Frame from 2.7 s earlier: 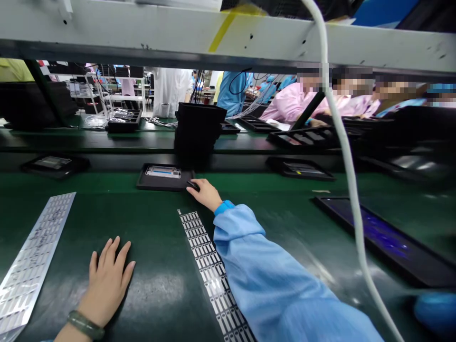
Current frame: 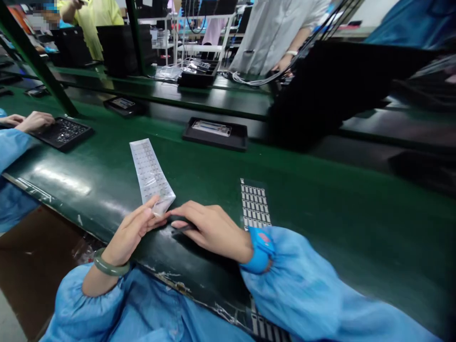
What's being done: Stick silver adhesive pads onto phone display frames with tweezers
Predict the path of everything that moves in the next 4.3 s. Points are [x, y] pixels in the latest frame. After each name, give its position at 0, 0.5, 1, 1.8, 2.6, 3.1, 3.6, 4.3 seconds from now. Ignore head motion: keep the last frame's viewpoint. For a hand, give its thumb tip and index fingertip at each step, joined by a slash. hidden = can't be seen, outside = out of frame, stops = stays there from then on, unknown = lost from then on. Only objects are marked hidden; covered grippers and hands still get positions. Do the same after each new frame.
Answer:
black tweezers: [181, 223] [192, 205] [184, 212] [190, 236] [199, 205] [197, 202] [201, 198] [191, 204]
white pad sheet in clear plastic sleeve: [151, 175] [160, 173] [160, 172] [162, 175] stops
left hand: [150, 208]/[159, 195] [178, 218]/[173, 198] [173, 212]/[172, 198] [170, 215]/[170, 195] [163, 204]/[167, 194] [165, 205]/[166, 202] [161, 204]/[164, 204] [165, 208]/[166, 210]
right hand: [177, 226]/[169, 217] [180, 206]/[175, 207] [175, 215]/[167, 209] [180, 229]/[177, 232] [185, 206]/[183, 206] [186, 202]/[186, 209] [185, 199]/[189, 210] [182, 209]/[187, 209]

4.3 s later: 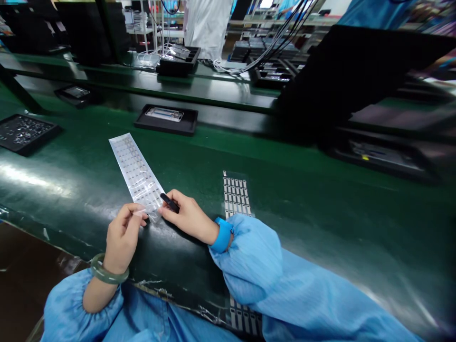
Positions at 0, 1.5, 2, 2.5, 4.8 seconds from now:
black tweezers: [170, 202] [172, 206] [149, 233] [143, 269] [168, 237]
white pad sheet in clear plastic sleeve: [137, 173] [140, 180] [142, 179] [139, 181] [151, 185]
left hand: [141, 210]/[145, 211] [117, 218]/[115, 208] [125, 211]/[128, 210] [115, 207]/[117, 207] unknown
right hand: [161, 209]/[166, 208] [162, 220]/[166, 214] [153, 227]/[148, 222] [145, 246]/[148, 247] [164, 229]/[167, 229]

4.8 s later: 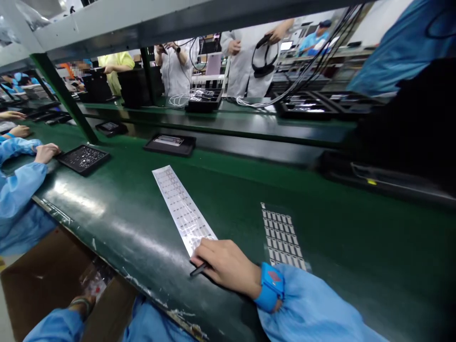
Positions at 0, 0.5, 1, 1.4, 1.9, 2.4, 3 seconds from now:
black tweezers: [199, 269] [197, 272] [192, 276] [196, 280] [210, 293] [207, 265] [223, 233]
right hand: [195, 259]/[198, 260] [193, 264]/[199, 261] [190, 268]/[192, 261] [201, 263]/[202, 266] [202, 282]/[197, 276] [207, 271]/[204, 252] [215, 233]/[226, 246]

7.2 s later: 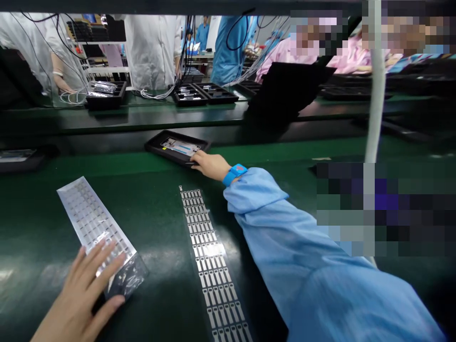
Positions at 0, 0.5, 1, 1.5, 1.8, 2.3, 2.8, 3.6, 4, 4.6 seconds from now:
black tweezers: [192, 163] [130, 268] [176, 205] [192, 173] [185, 177] [183, 178] [149, 203] [144, 215] stops
white pad sheet in clear plastic sleeve: [96, 231] [64, 221] [58, 228] [60, 220] stops
black tray with yellow-tabbed phone display frame: [177, 148] [148, 205] [142, 270] stops
small silver adhesive pad: [180, 188] [180, 188] [180, 188] [180, 188] [180, 188] [157, 192] [112, 222] [110, 227] stops
left hand: [111, 295]/[119, 259] [71, 280]/[76, 257] [45, 281]/[61, 253] [167, 243]/[169, 227] [188, 231]/[182, 214] [166, 237]/[162, 217] [126, 257]/[122, 247] [127, 261]/[123, 248] [126, 261]/[124, 245] [124, 257]/[130, 238]
right hand: [193, 167]/[191, 161] [132, 255]/[138, 248] [161, 203]/[160, 222] [179, 172]/[184, 175] [171, 182]/[176, 180] [174, 175]/[173, 179] [131, 209]/[148, 203] [126, 222]/[139, 217] stops

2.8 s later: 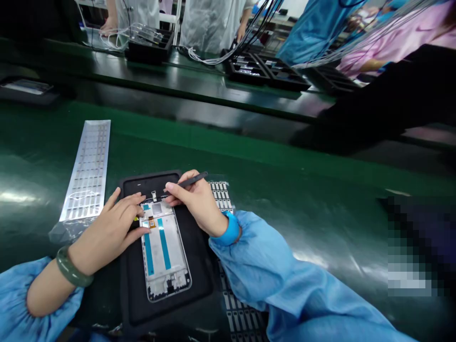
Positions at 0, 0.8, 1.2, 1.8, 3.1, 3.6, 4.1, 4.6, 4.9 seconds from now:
black tweezers: [187, 182] [175, 193] [176, 193] [175, 193] [172, 188] [171, 190] [168, 191] [166, 196] [168, 189]
left hand: [148, 228]/[144, 216] [148, 232]/[145, 217] [147, 232]/[146, 215] [146, 228]/[153, 210] stops
right hand: [167, 184]/[183, 182] [156, 194]/[169, 194] [156, 194]/[168, 194] [155, 196]/[168, 195] [156, 193]/[160, 189] [156, 193]/[159, 191] [154, 195]/[156, 192] [151, 199]/[152, 196] [152, 193]/[156, 191]

